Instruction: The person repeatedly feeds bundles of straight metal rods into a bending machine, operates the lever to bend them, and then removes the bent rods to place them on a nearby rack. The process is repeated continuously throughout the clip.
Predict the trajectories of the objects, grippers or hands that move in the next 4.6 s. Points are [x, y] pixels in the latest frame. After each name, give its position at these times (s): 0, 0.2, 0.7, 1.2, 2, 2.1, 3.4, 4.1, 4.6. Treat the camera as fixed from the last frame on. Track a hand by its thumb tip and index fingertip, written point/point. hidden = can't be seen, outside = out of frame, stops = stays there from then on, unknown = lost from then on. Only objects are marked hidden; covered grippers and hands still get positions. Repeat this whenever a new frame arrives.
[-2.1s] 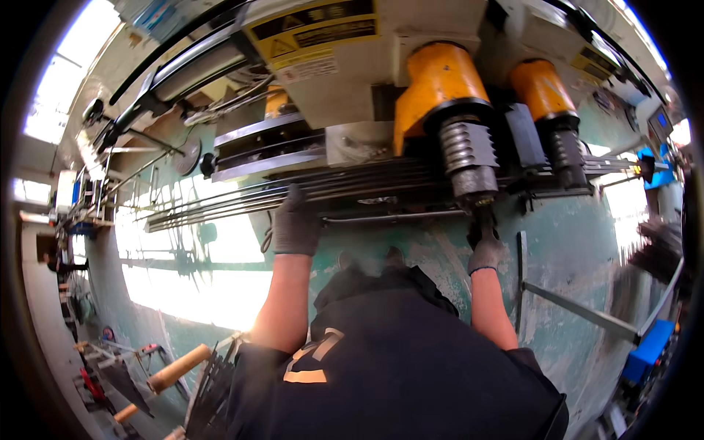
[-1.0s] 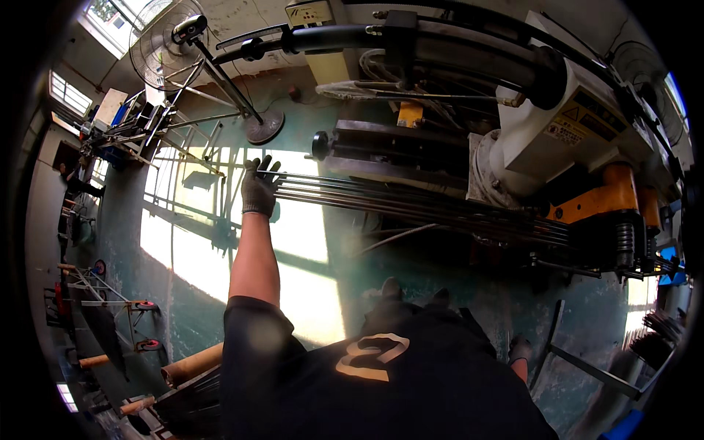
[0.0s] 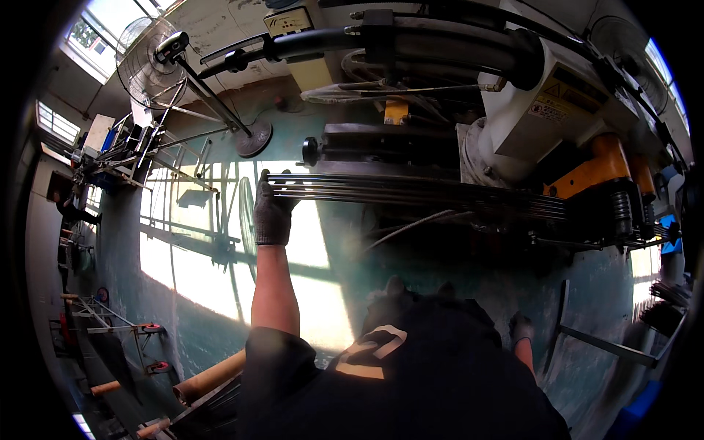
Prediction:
bundle of black metal rods: [479, 198] [493, 202] [512, 209] [540, 198] [540, 198] [540, 198] [602, 212] [599, 223] [601, 229]
left hand: [259, 183]/[272, 168] [260, 184]/[271, 168] [267, 190]/[279, 175] [394, 243]/[388, 237] [424, 219]/[436, 220] [421, 215]/[435, 213] [636, 72]/[614, 37] unknown
right hand: [519, 311]/[514, 318] [516, 314]/[510, 322] [508, 298]/[508, 304] [526, 276]/[528, 274] [563, 289]/[558, 294] [568, 285]/[563, 289] [626, 207]/[620, 203] [617, 205]/[617, 200] [612, 207]/[610, 199]

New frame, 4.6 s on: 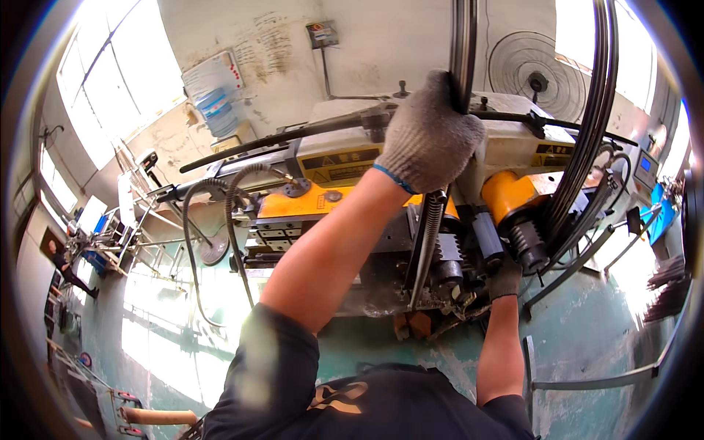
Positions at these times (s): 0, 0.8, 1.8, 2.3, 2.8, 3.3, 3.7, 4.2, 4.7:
bundle of black metal rods: [482, 280] [485, 280] [471, 279] [459, 277] [484, 286] [607, 399] hidden hidden hidden
left hand: [468, 119]/[451, 102] [475, 117]/[449, 104] [443, 120]/[424, 101] [425, 118]/[411, 104] [392, 159]/[370, 120] [423, 379]/[434, 372] [517, 409]/[519, 402] [497, 423]/[491, 414] outside
right hand: [502, 249]/[499, 241] [503, 247]/[498, 242] [485, 260]/[482, 259] [478, 258]/[478, 251] [492, 272]/[493, 267] [616, 383]/[610, 387] unknown

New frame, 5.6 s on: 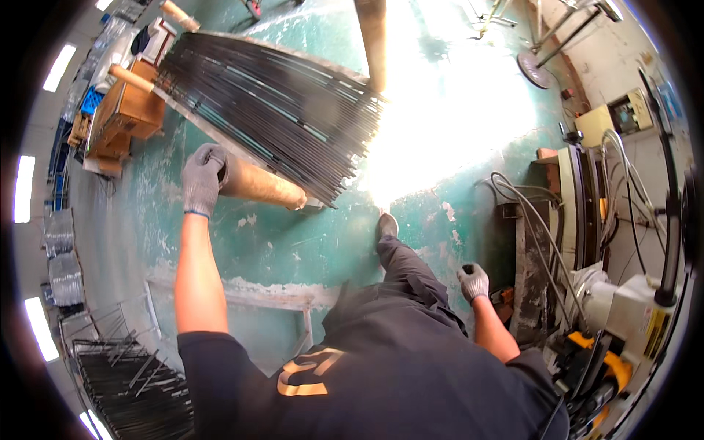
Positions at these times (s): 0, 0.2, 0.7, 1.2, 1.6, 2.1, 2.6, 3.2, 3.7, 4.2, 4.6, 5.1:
bundle of black metal rods: hidden hidden hidden hidden hidden [292, 116] [300, 126] [309, 121] [320, 116] [419, 208] [491, 402] outside
left hand: [221, 143]/[223, 145] [227, 153]/[229, 156] [258, 180]/[256, 178] [264, 230]/[267, 217] [273, 233]/[274, 213] [282, 243]/[284, 223] [281, 241]/[286, 224] [281, 236]/[282, 222] [388, 258]/[392, 248] [375, 225]/[382, 228] [408, 280]/[409, 284] [540, 327]/[540, 320]
right hand: [459, 271]/[465, 268] [455, 220]/[460, 214] [387, 221]/[397, 205] [384, 177]/[390, 169] [367, 192]/[379, 176] [359, 207]/[377, 185] [361, 210]/[371, 202] [371, 201]/[380, 198] [380, 189]/[388, 195] [461, 290]/[473, 287] [499, 385]/[500, 393] [503, 429]/[508, 426]

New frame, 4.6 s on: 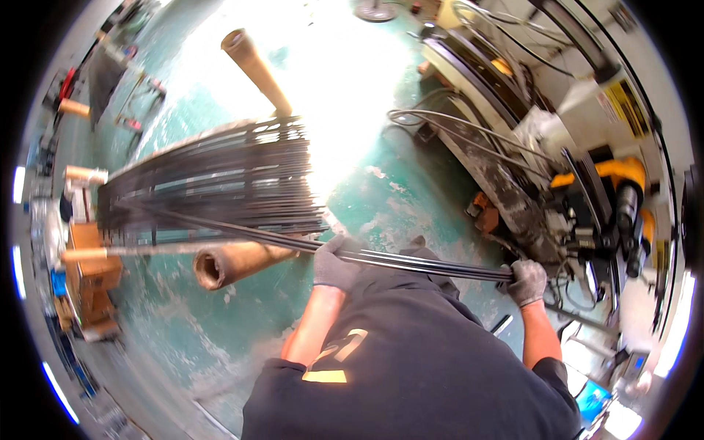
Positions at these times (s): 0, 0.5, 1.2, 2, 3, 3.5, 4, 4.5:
bundle of black metal rods: [313, 246] [632, 271] [649, 238] [621, 199] [623, 191] [622, 184] [611, 128] [564, 81]
left hand: [341, 238]/[343, 240] [449, 178]/[449, 173] [476, 41]/[486, 45] [547, 106]/[554, 114] [513, 67]/[520, 72] [531, 90]/[537, 97] [503, 57]/[510, 65] outside
right hand: [509, 267]/[517, 273] [560, 303]/[563, 297] [601, 284]/[596, 280] [609, 242]/[604, 242] [590, 272]/[586, 267] [567, 266]/[563, 265] [544, 259]/[539, 258] [496, 258]/[492, 259]

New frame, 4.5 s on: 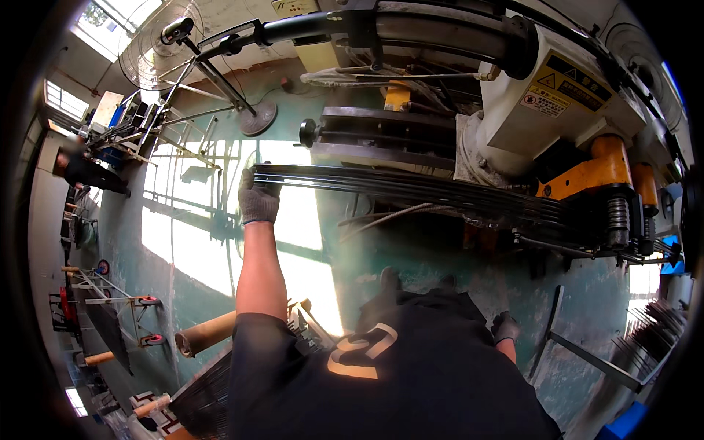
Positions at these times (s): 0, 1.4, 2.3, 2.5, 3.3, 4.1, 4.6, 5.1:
bundle of black metal rods: [473, 198] [567, 205] [567, 205] [567, 205] [615, 224] [610, 227] [612, 227] [614, 233]
left hand: [246, 170]/[260, 162] [413, 247]/[412, 247] [394, 201]/[393, 194] [396, 177]/[422, 173] unknown
right hand: [507, 310]/[503, 314] [530, 269]/[532, 267] [547, 284]/[542, 287] [587, 262]/[584, 259] [626, 221]/[622, 216] stops

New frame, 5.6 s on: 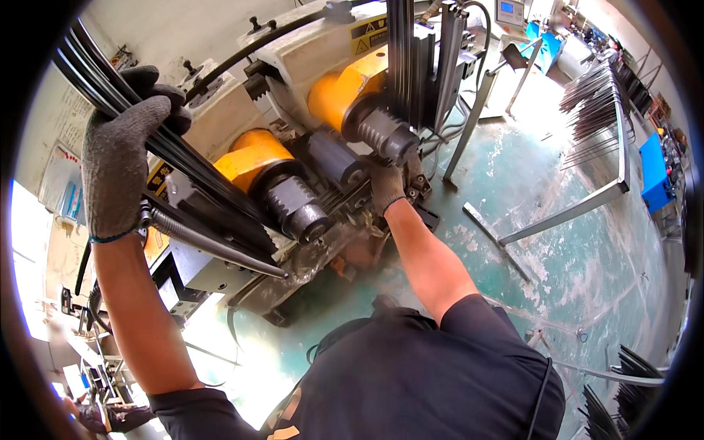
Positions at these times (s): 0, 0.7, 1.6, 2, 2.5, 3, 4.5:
bundle of black metal rods: [347, 200] [346, 202] [423, 223] [604, 243] [620, 169] [623, 146] hidden
left hand: [156, 99]/[156, 79] [147, 121]/[144, 103] [103, 293]/[97, 244] [407, 303]/[413, 292] [512, 267]/[502, 257] [455, 352]/[443, 350] outside
right hand: [365, 158]/[362, 159] [359, 168]/[358, 162] [414, 190]/[412, 188] [601, 215]/[599, 218] [625, 166]/[624, 166] [589, 182]/[594, 175] outside

